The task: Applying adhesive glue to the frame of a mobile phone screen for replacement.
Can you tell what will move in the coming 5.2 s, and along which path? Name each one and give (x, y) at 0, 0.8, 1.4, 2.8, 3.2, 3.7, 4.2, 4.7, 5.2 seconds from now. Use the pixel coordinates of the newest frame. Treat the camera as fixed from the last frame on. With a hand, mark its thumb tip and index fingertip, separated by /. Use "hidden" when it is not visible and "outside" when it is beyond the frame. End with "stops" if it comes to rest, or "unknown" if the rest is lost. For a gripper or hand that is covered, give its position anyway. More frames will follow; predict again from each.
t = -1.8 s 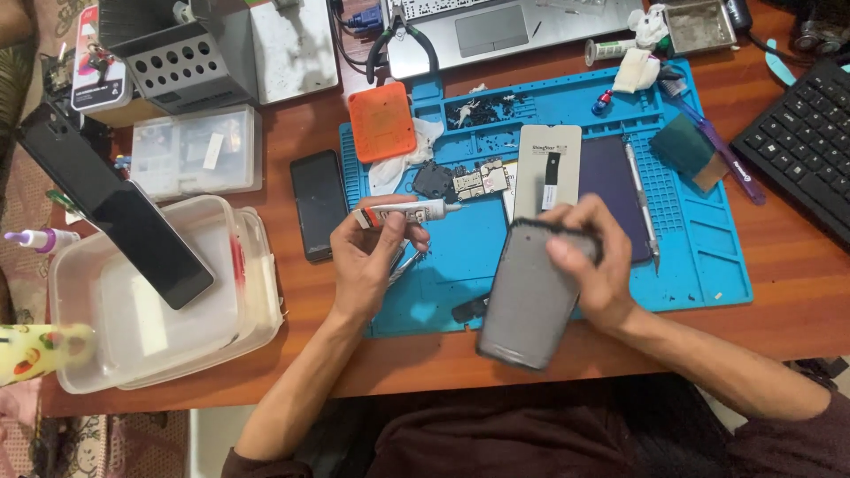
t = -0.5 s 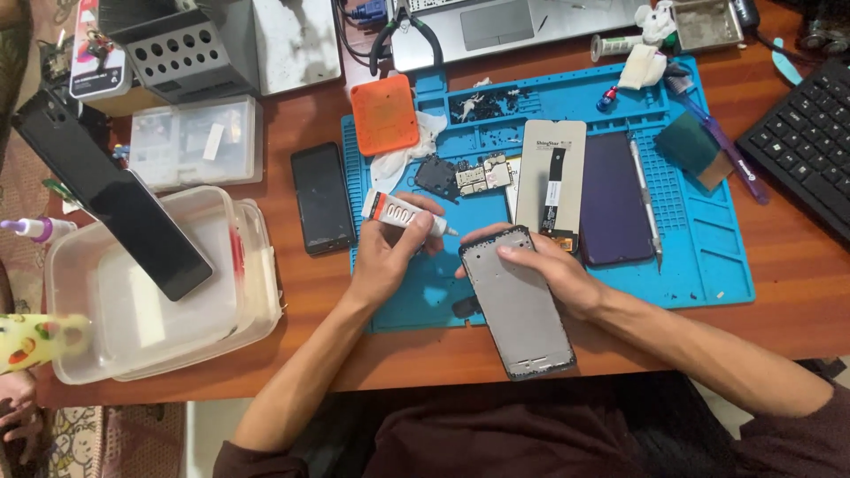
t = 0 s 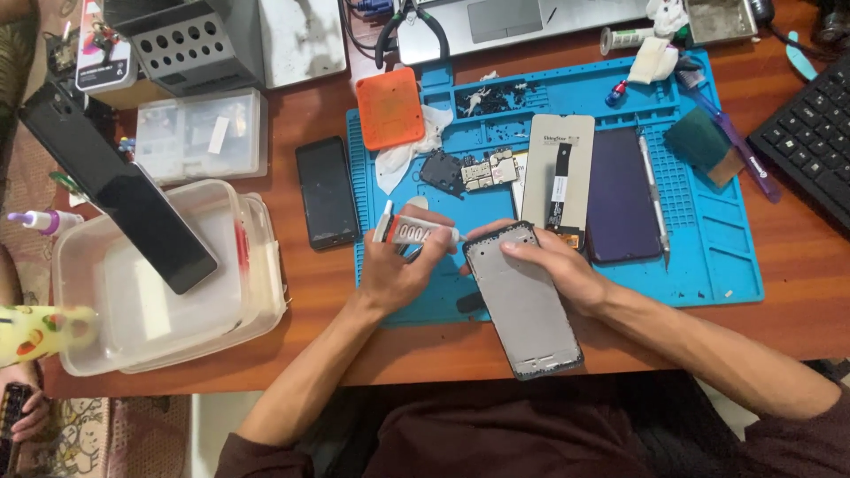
white and orange glue tube: (413, 232) (420, 242) (420, 241) (421, 241) (421, 242) (422, 242) (424, 243) (427, 243) (431, 245)

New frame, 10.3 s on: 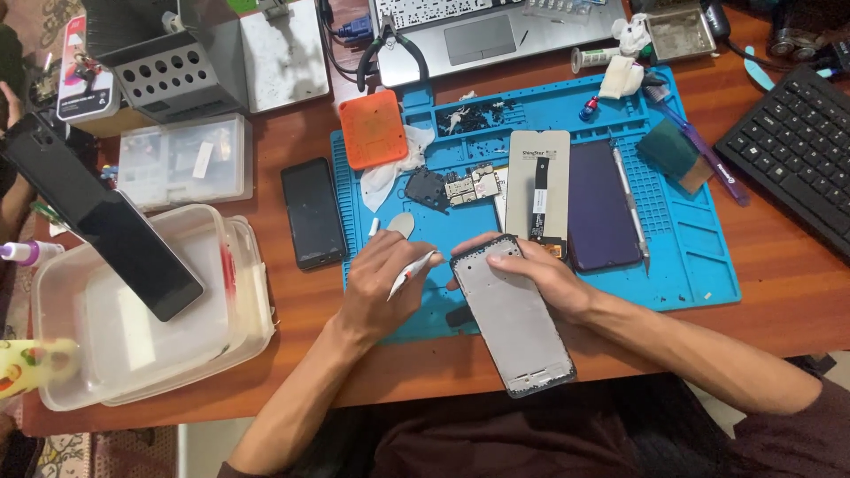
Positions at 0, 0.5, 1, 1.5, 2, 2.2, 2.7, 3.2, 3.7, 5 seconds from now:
white and orange glue tube: (410, 271) (412, 275) (412, 273) (414, 278) (415, 279) (417, 282) (420, 285) (419, 286) (417, 283) (409, 274)
left hand: (436, 250)/(441, 257) (439, 254)/(442, 263) (438, 251)/(443, 260) (439, 258)/(441, 268) (440, 256)/(443, 269) (445, 261)/(448, 273) (447, 264)/(448, 276) (445, 263)/(449, 277) (448, 263)/(447, 277) (436, 253)/(440, 263)

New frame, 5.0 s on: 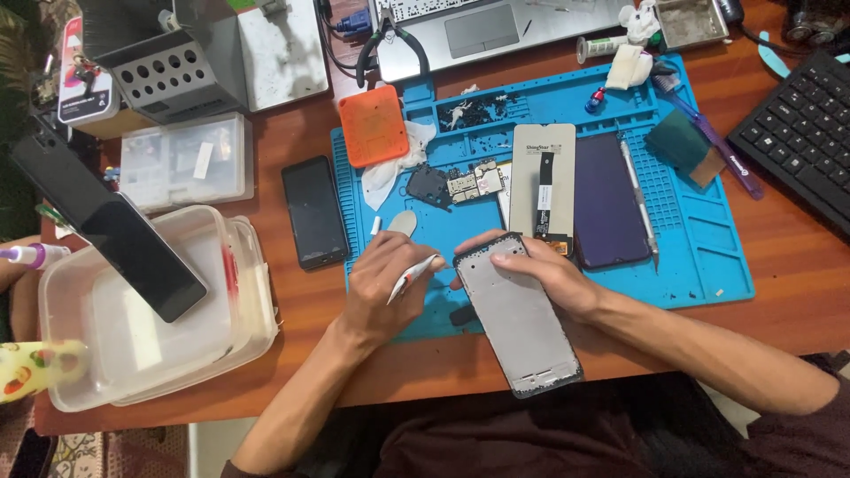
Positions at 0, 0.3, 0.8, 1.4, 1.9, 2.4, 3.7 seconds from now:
white and orange glue tube: (410, 275) (409, 271) (412, 274) (410, 273) (417, 284) (425, 295) (426, 299)
left hand: (437, 252)/(441, 263) (437, 249)/(442, 258) (440, 254)/(445, 263) (437, 251)/(441, 262) (446, 261)/(448, 272) (452, 272)/(453, 284) (457, 275)/(455, 286)

